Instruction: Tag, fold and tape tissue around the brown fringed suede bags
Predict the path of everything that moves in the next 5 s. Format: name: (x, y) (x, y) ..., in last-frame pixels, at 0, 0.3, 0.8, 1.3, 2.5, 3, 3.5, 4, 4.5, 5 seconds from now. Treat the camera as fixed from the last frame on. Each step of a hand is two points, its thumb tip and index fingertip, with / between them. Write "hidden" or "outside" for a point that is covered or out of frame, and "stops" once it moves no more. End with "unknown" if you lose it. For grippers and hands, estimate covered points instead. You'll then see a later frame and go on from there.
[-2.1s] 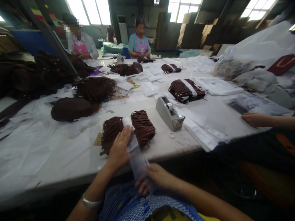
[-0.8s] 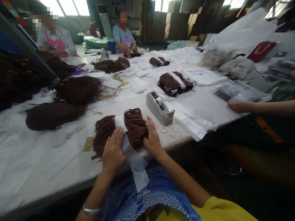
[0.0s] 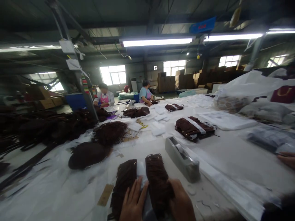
brown fringed suede bag: (142, 185) (141, 183) (144, 185) (144, 185) (133, 184) (133, 184) (134, 184) (134, 183) (135, 181) (135, 181)
translucent white wrapping strip: (143, 181) (142, 177) (147, 200) (148, 207) (136, 177) (135, 179) (133, 181) (132, 183) (137, 191) (135, 189)
folded white tissue sheet: (158, 129) (158, 129) (158, 129) (158, 129) (158, 129) (157, 129) (147, 131) (165, 183) outside outside
left hand: (135, 202)/(147, 184) (135, 201)/(146, 184) (142, 208)/(148, 184) (140, 211)/(148, 188) (134, 217)/(143, 196) unknown
right hand: (175, 196)/(166, 185) (174, 194)/(161, 182) (175, 200)/(175, 178) (170, 199)/(172, 195) (154, 142)/(152, 142) (159, 135)/(158, 131) (149, 128)/(147, 127) (173, 187)/(168, 179) outside outside

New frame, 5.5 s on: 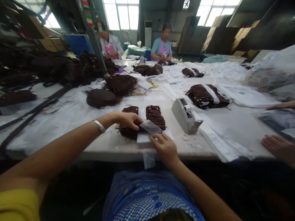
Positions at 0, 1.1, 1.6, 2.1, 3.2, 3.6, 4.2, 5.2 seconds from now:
translucent white wrapping strip: (145, 122) (142, 120) (143, 125) (146, 163) (142, 102) (142, 101) (143, 117) (144, 119)
left hand: (138, 131)/(147, 130) (139, 139)/(146, 130) (140, 138)/(146, 131) (142, 138)/(148, 131) (137, 138)/(147, 133) (137, 138)/(147, 133) (140, 138)/(145, 133) (137, 141)/(149, 132)
right hand: (153, 141)/(150, 137) (149, 144)/(144, 139) (152, 158)/(146, 156) (152, 177)/(146, 174) (140, 90)/(140, 87) (141, 92)/(142, 94) (148, 131)/(140, 124) (156, 127)/(150, 121)

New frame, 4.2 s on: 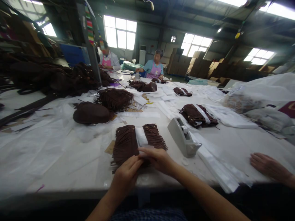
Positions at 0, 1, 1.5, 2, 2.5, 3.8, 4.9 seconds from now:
translucent white wrapping strip: (142, 140) (143, 143) (143, 155) (144, 170) (146, 178) (151, 190) (153, 194)
left hand: (138, 167)/(144, 160) (133, 171)/(148, 160) (135, 170)/(148, 160) (135, 171)/(149, 160) (142, 170)/(149, 161) (142, 169)/(146, 160) (137, 173)/(143, 166)
right hand: (147, 158)/(139, 150) (156, 153)/(150, 146) (152, 194)/(142, 187) (146, 204)/(139, 202) (150, 220)/(144, 216) outside outside

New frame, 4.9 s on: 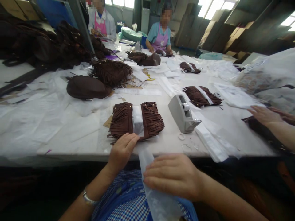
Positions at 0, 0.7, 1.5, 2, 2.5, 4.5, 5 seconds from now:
translucent white wrapping strip: (147, 160) (138, 126) (138, 125) (137, 123) stops
left hand: (133, 143)/(139, 138) (136, 138)/(133, 128) (134, 136)/(135, 132) (135, 133)/(141, 122) (135, 134)/(141, 122) (135, 134)/(141, 124) (132, 136)/(142, 123)
right hand: (155, 188)/(146, 184) (133, 110)/(135, 112) (131, 107)/(137, 111) (134, 105)/(135, 96) (180, 101)/(177, 97) (174, 119)/(173, 120) (135, 107)/(137, 106)

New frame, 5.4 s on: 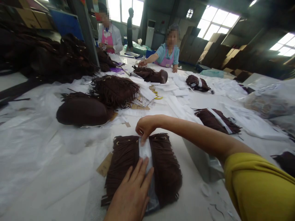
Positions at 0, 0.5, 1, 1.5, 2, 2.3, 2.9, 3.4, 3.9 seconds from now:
brown fringed suede bag: (144, 171) (142, 165) (142, 161) (142, 157) (141, 165) (141, 171) (140, 175) (141, 170) (143, 171)
translucent white wrapping strip: (147, 158) (147, 162) (149, 174) (149, 174) (150, 184) (150, 186) (148, 181) (147, 178) (149, 182)
left hand: (139, 192)/(154, 169) (143, 190)/(156, 173) outside outside/(149, 210) (141, 191)/(142, 169) (128, 182)/(129, 165) (125, 175)/(134, 165) (120, 159)/(126, 146) (121, 212)/(130, 188)
right hand: (143, 146)/(144, 138) (146, 136)/(141, 135) outside/(175, 220) (174, 220)/(169, 205) (166, 202)/(163, 182) (176, 168)/(166, 164) (176, 153)/(165, 153) (165, 145)/(161, 143) (170, 192)/(160, 181)

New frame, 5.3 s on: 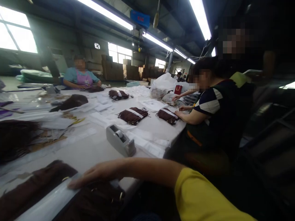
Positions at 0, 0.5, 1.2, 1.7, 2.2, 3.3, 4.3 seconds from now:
brown fringed suede bag: (58, 196) (128, 101) (135, 112) stops
translucent white wrapping strip: (53, 201) (129, 94) (139, 110) stops
brown fringed suede bag: (16, 140) (16, 140) outside outside (13, 158) (53, 217) outside
right hand: (69, 188)/(72, 193) (136, 97)/(134, 102) (110, 123)/(115, 125) (102, 136)/(101, 136) (65, 149)/(75, 123) (109, 187)/(115, 163) (104, 204)/(106, 202)

